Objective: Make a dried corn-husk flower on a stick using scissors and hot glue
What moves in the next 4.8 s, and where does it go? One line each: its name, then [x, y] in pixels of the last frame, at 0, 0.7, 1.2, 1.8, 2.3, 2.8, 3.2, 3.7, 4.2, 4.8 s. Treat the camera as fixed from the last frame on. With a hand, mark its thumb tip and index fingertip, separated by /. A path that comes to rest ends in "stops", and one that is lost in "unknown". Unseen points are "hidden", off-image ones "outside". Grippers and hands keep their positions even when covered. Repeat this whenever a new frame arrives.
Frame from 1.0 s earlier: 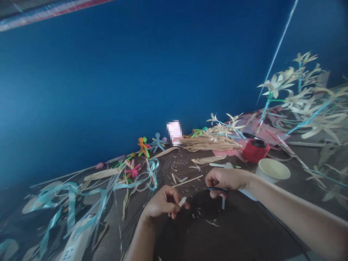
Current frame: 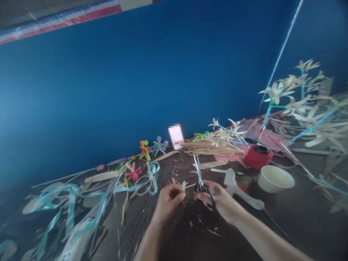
black-handled scissors: [202, 184] [195, 192] [195, 193] [196, 194] [197, 195] [199, 197] [199, 197] [201, 200] stops
small pale corn-husk petal: [184, 187] [181, 187] [182, 188] [181, 189] [181, 191] [180, 193] [181, 195] [181, 196] stops
left hand: [185, 194]/[183, 195] [182, 195]/[181, 186] [183, 195]/[181, 186] [183, 196]/[181, 188] [181, 198]/[181, 189] [179, 200]/[182, 191] [179, 202]/[184, 194] [179, 204]/[183, 196] stops
right hand: [198, 193]/[199, 193] [198, 199]/[201, 199] [197, 200]/[200, 201] [198, 202]/[201, 201] [199, 204]/[203, 202] [201, 205]/[204, 203] [202, 207]/[205, 205] [203, 209]/[206, 207] [204, 210]/[208, 208] [204, 210]/[209, 208]

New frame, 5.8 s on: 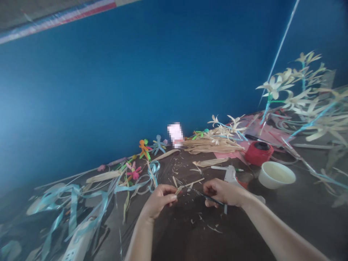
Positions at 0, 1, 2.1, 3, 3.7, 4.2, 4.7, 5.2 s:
black-handled scissors: [207, 196] [201, 197] [202, 200] [203, 202] [197, 217] [198, 224] stops
small pale corn-husk petal: [179, 191] [175, 192] [176, 195] [176, 196] [171, 178] [177, 179] [183, 187] [184, 185]
left hand: [177, 197]/[180, 193] [170, 194]/[174, 195] [171, 196]/[174, 198] [172, 197]/[175, 199] [168, 182]/[170, 180] [176, 184]/[179, 182] [187, 192]/[190, 188] [183, 187]/[189, 189]
right hand: [205, 205]/[212, 200] [209, 210]/[214, 202] [210, 215]/[215, 204] [211, 215]/[217, 206] [212, 227]/[202, 212] [183, 190]/[182, 182] [186, 182]/[186, 183] [185, 184]/[186, 186]

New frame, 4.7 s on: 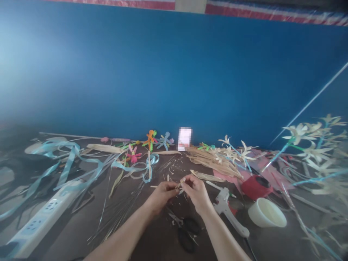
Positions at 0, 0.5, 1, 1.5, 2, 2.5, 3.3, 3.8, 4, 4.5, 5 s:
small pale corn-husk petal: [179, 186] [179, 185] [180, 184] [180, 183] [180, 182] [180, 181] [173, 173] [174, 174] [174, 174] [175, 176] [176, 177]
white hot glue gun: [226, 210] [226, 210] [226, 210] [226, 210] [226, 210] [226, 210] [223, 203] [228, 206] [240, 211] [211, 200] [196, 199]
left hand: [182, 192]/[184, 190] [179, 186]/[182, 190] [180, 190]/[181, 193] [180, 189]/[181, 192] [181, 188]/[181, 190] [181, 188]/[182, 189] [175, 178]/[176, 180] [175, 179]/[176, 180] [175, 180]/[177, 181] [175, 182]/[177, 184] [176, 183]/[177, 184]
right hand: [183, 182]/[182, 183] [181, 184]/[181, 186] [181, 183]/[179, 185] [181, 182]/[181, 184] [180, 183]/[181, 186] [180, 184]/[182, 187] [225, 214]/[226, 200] [236, 219]/[232, 208] [246, 228]/[240, 217] [202, 205]/[200, 206] [189, 204]/[195, 206]

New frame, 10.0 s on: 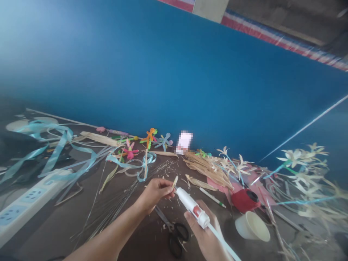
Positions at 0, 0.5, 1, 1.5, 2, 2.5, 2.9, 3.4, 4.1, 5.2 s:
white hot glue gun: [193, 208] [189, 212] [185, 217] [202, 215] [208, 207] [211, 211] stops
right hand: [189, 212]/[192, 215] [187, 216]/[192, 214] [190, 222]/[189, 216] [203, 221]/[204, 212] [214, 216]/[212, 207] [178, 187]/[176, 185] [175, 186]/[174, 187] [177, 186]/[175, 190] [177, 187]/[175, 187] [184, 184]/[179, 186]

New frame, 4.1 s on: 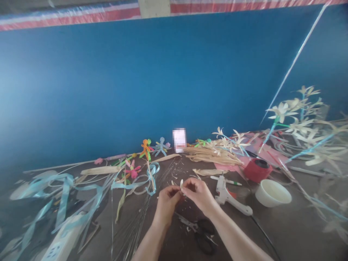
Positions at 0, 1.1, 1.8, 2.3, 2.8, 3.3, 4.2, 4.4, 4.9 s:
small pale corn-husk petal: [182, 185] [184, 186] [189, 190] [165, 175] [171, 177] [176, 180] stops
left hand: [184, 191]/[184, 191] [184, 192]/[185, 191] [187, 195]/[188, 195] [168, 181]/[167, 179] [173, 183]/[173, 182] [179, 188]/[179, 187] [181, 189]/[180, 188] stops
right hand: [183, 189]/[183, 189] [189, 183]/[186, 187] [192, 181]/[193, 188] [197, 193]/[191, 194] [195, 191]/[192, 194] [185, 186]/[186, 188] stops

